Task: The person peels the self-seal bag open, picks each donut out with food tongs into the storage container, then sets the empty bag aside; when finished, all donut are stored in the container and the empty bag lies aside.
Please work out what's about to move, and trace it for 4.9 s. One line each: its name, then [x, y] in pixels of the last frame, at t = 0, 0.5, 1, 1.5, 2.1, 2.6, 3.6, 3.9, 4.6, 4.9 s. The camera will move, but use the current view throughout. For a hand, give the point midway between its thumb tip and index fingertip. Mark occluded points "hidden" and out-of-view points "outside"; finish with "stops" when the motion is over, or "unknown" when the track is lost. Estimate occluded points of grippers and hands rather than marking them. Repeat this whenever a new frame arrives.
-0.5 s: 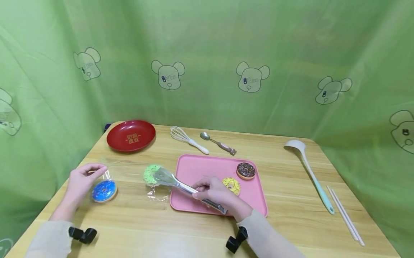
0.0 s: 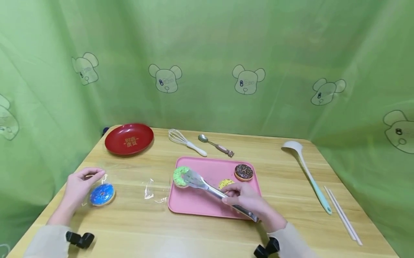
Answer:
metal food tongs: [218, 194] [236, 184] [237, 183] [250, 180] [213, 187] [187, 196] [150, 197] [146, 196] [140, 195] [142, 195]
green frosted donut: [183, 177] [205, 167] stops
right hand: [231, 194] [248, 186] [249, 183] [260, 181] [224, 189] [198, 197] [165, 196] [161, 195] [154, 194] [156, 194]

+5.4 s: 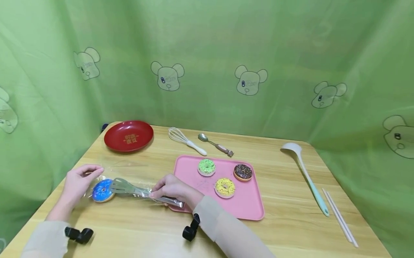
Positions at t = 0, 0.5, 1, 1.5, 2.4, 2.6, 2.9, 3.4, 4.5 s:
metal food tongs: [148, 194] [156, 194] [168, 192] [184, 193] [223, 199] [229, 203] [230, 207] [245, 207] [303, 192]
blue frosted donut: [104, 191] [113, 190] [127, 185] [142, 182] [182, 180] [187, 182] [189, 187] stops
left hand: [115, 168] [116, 168] [117, 168] [118, 168] [118, 168] [115, 166] [112, 166] [113, 167] [125, 177]
right hand: [162, 194] [171, 194] [182, 195] [198, 195] [237, 201] [241, 205] [242, 209] [258, 207] [314, 194]

